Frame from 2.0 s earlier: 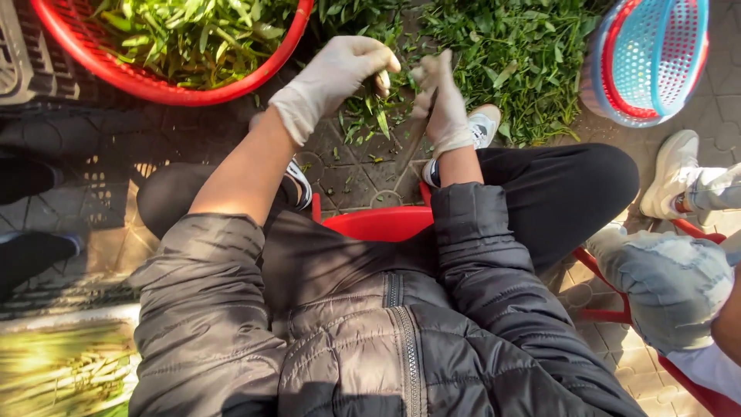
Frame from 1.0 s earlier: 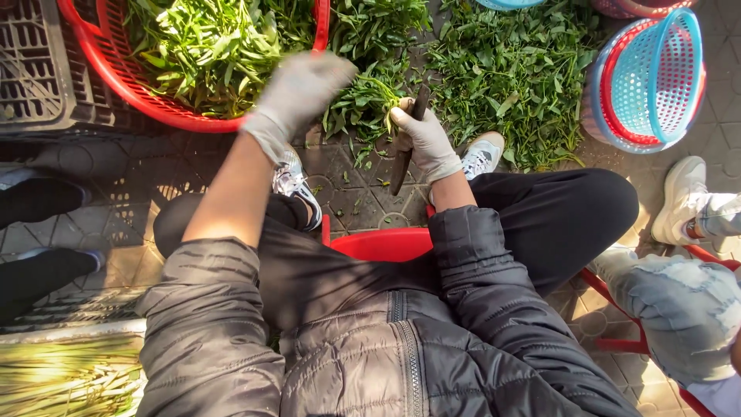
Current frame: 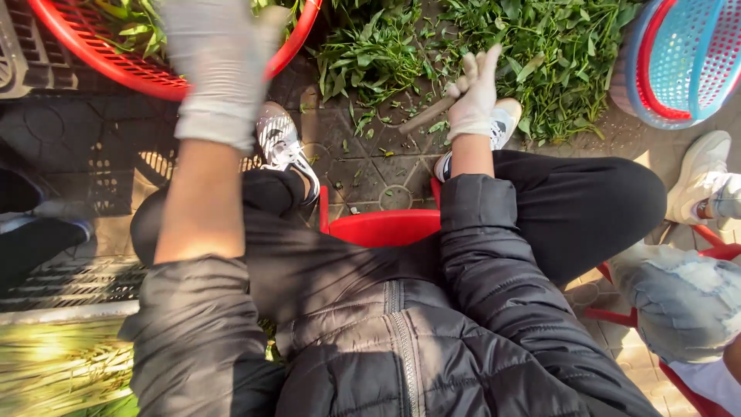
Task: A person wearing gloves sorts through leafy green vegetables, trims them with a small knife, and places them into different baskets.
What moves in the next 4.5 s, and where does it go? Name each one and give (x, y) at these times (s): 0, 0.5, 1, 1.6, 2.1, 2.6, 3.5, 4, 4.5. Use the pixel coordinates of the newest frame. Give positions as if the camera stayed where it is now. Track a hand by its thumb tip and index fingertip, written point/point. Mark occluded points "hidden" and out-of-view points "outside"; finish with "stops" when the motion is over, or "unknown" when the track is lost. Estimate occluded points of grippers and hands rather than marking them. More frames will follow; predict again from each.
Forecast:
small dark knife: (433, 111) (405, 128) (446, 117) (408, 129) (409, 130) (444, 74) (416, 132) (430, 53) (434, 43)
leafy green sprig: hidden hidden (416, 76) (388, 85) hidden hidden hidden hidden hidden
leafy green sprig: hidden hidden hidden hidden hidden (400, 63) (400, 83) hidden hidden
right hand: (494, 49)/(476, 49) (403, 101)/(411, 101) (430, 70)/(421, 77) (411, 47)/(407, 47) (427, 89)/(431, 90) (429, 69)/(427, 72) (418, 53)/(411, 48) (419, 50)/(416, 51) (412, 45)/(413, 47)

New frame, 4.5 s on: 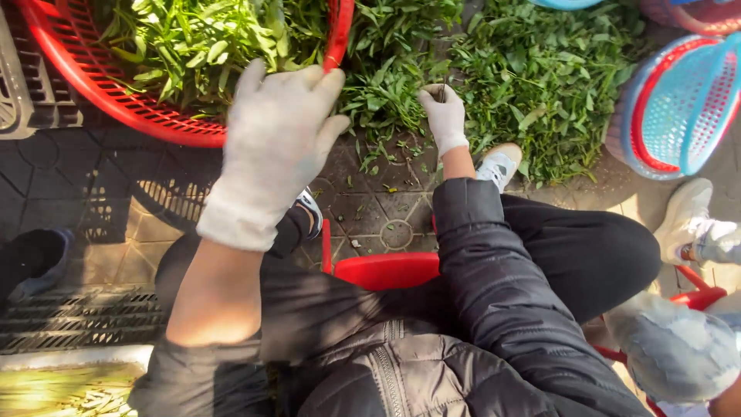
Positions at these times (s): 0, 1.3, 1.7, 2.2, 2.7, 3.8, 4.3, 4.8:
small dark knife: (442, 93) hidden (370, 33) (427, 127) (457, 122) hidden (425, 147) (423, 185)
leafy green sprig: hidden hidden hidden hidden hidden hidden (389, 116) (414, 124)
left hand: (345, 123)/(339, 83) (309, 108)/(289, 49) (311, 76)/(289, 19) (270, 108)/(233, 57) (397, 101)/(371, 104) unknown
right hand: (421, 93)/(421, 95) (456, 78)/(450, 73) (356, 28)/(357, 16) (420, 129)/(420, 122) (433, 113)/(430, 121) (424, 130)/(423, 132) (415, 119)/(417, 127) (452, 112)/(424, 118)

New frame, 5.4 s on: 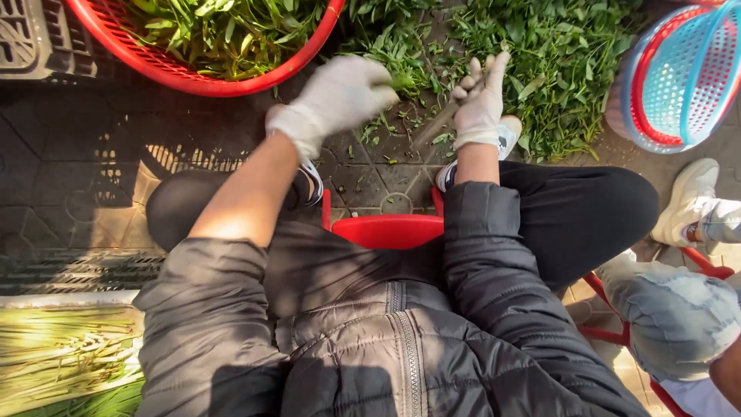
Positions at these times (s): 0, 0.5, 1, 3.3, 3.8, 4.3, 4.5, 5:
small dark knife: (442, 118) (404, 140) (455, 92) (436, 58) (439, 65) (441, 85) (451, 86) (435, 142)
leafy green sprig: hidden (395, 84) (396, 63) hidden hidden hidden hidden hidden
left hand: (392, 91)/(378, 101) (314, 71)/(288, 16) (373, 55)/(346, 46) unknown
right hand: (503, 56)/(483, 53) (417, 95)/(419, 100) (439, 85)/(440, 84) (411, 68)/(413, 72) (435, 65)/(435, 73) (429, 91)/(425, 85) (434, 90)/(432, 81) (442, 73)/(435, 56)

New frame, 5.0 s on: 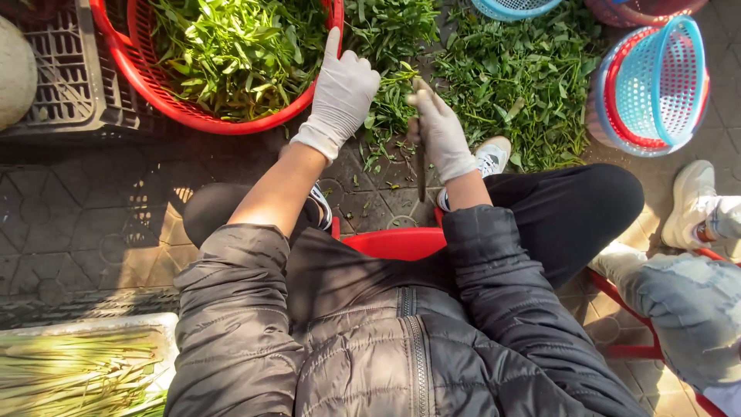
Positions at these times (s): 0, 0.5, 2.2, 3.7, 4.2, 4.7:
small dark knife: (420, 153) (427, 154) hidden hidden (411, 119) (445, 130)
leafy green sprig: hidden hidden hidden hidden (389, 109) (407, 90)
left hand: (352, 78)/(360, 88) (400, 108)/(399, 100) (236, 27)/(231, 34) unknown
right hand: (417, 91)/(412, 80) (417, 85)/(428, 88) (414, 122)/(417, 127) (471, 98)/(472, 102) (407, 120)/(405, 122) (429, 86)/(428, 96)

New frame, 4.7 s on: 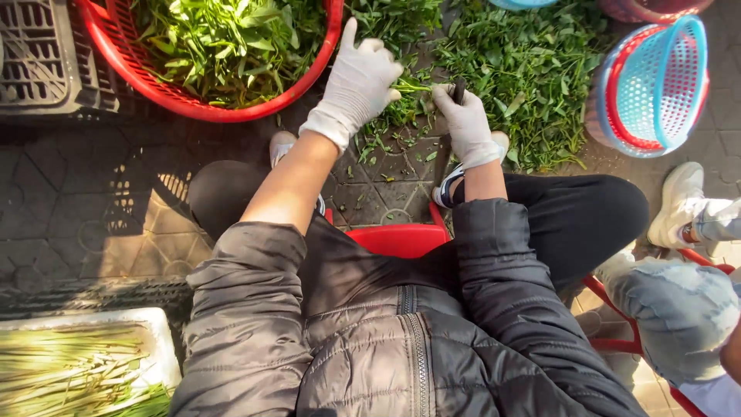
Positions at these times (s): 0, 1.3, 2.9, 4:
small dark knife: (448, 133) (409, 135) (400, 152) hidden
left hand: (401, 98)/(396, 71) (295, 86)/(273, 43) (363, 98)/(361, 102) (306, 32)/(298, 13)
right hand: (434, 86)/(432, 96) (399, 136)/(407, 128) (392, 87)/(383, 80) (392, 112)/(392, 108)

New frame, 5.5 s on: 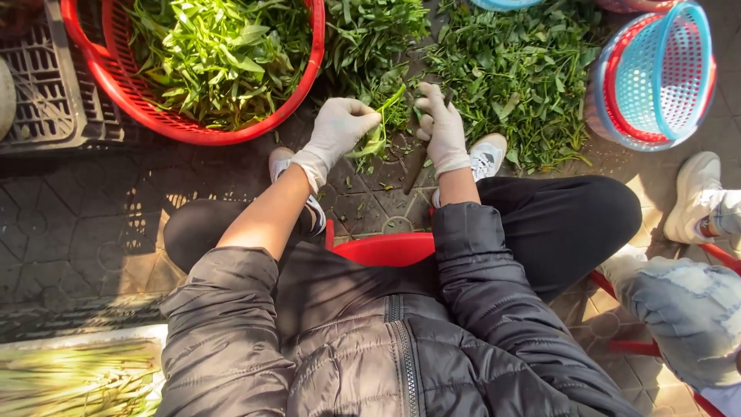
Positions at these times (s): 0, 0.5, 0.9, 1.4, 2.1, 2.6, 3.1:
small dark knife: (419, 160) (447, 125) (421, 117) (420, 113) (420, 141) (413, 145) (406, 148)
leafy green sprig: (380, 122) (312, 118) hidden hidden hidden hidden hidden
leafy sprig with yellow leaf: hidden hidden hidden (378, 108) (384, 97) (361, 101) (394, 97)
left hand: (384, 122)/(381, 119) (306, 94)/(316, 107) (197, 41)/(189, 18) (275, 52)/(264, 33) (373, 119)/(368, 100) (362, 69)/(363, 66) (382, 113)/(381, 104)
right hand: (431, 83)/(424, 89) (490, 86)/(492, 88) (422, 128)/(424, 129) (406, 112)/(408, 120) (414, 75)/(419, 95) (371, 153)/(388, 128) (397, 92)/(390, 98)

